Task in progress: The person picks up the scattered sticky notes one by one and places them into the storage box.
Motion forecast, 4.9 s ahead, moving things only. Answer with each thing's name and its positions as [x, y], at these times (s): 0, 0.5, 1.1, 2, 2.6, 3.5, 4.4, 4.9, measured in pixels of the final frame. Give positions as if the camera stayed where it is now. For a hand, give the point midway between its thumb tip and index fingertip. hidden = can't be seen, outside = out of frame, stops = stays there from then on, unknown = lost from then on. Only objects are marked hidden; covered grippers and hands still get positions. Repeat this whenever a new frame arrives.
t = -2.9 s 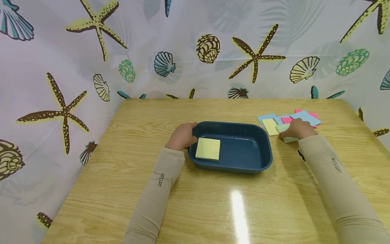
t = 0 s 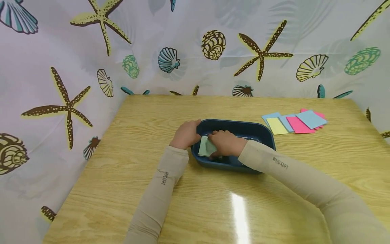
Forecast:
light blue sticky note pad: [311, 119] [311, 119] [308, 117] [310, 119] [287, 107] [219, 134] [208, 146] [209, 147]
right hand: [210, 148] [228, 120] [304, 118] [307, 121] [283, 110] [220, 135] [212, 148] [212, 148]

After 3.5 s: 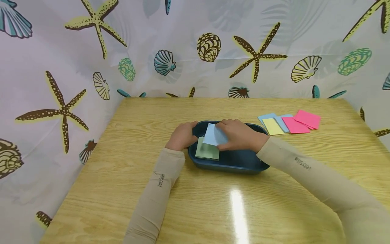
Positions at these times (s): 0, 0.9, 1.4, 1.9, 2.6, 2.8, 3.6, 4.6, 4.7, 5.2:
light blue sticky note pad: [215, 136] [205, 147] [205, 148] stops
pink sticky note pad: [308, 119] [308, 119] [308, 119] [308, 119] [308, 119] [308, 119] hidden [306, 114] [304, 112] [271, 112]
right hand: [217, 136] [209, 149] [209, 149] [210, 135] [270, 112] [275, 115] unknown

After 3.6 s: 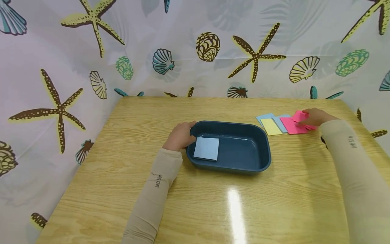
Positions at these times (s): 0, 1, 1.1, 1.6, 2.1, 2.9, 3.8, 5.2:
pink sticky note pad: hidden [304, 115] [302, 113] [269, 113] [236, 141] [231, 151] stops

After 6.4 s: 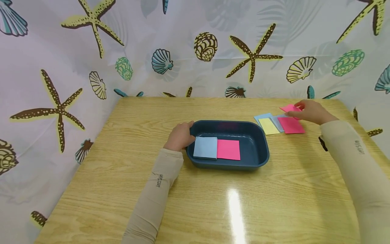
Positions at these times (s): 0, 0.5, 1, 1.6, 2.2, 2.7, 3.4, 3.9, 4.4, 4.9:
pink sticky note pad: [291, 109] [252, 108] [230, 138] [228, 148] stops
yellow sticky note pad: [269, 126] [269, 126] [269, 126] [269, 126] [269, 126] [269, 126] [267, 125] [267, 124] [265, 116] [253, 117]
right hand: [287, 112] [249, 112] [229, 139] [222, 146] [221, 136] [258, 118] [262, 127] [259, 121] [258, 111] [245, 113]

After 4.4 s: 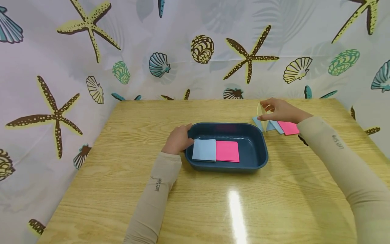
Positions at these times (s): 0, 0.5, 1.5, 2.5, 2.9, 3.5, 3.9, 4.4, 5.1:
yellow sticky note pad: [263, 117] [251, 118] [228, 151] stops
right hand: [256, 112] [243, 115] [221, 151] [217, 146] [238, 110] [258, 123] [258, 125] stops

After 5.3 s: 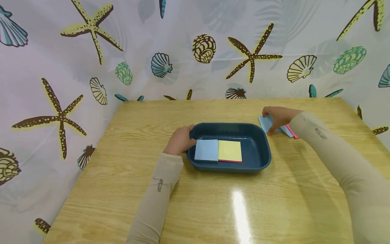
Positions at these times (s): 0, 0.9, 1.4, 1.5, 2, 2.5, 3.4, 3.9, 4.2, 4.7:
light blue sticky note pad: [268, 123] [269, 118] [254, 112] [248, 121] [233, 143] [230, 149] stops
right hand: [263, 126] [262, 114] [250, 105] [242, 112] [226, 135] [224, 141] [221, 143] [223, 133] [254, 112] [289, 125]

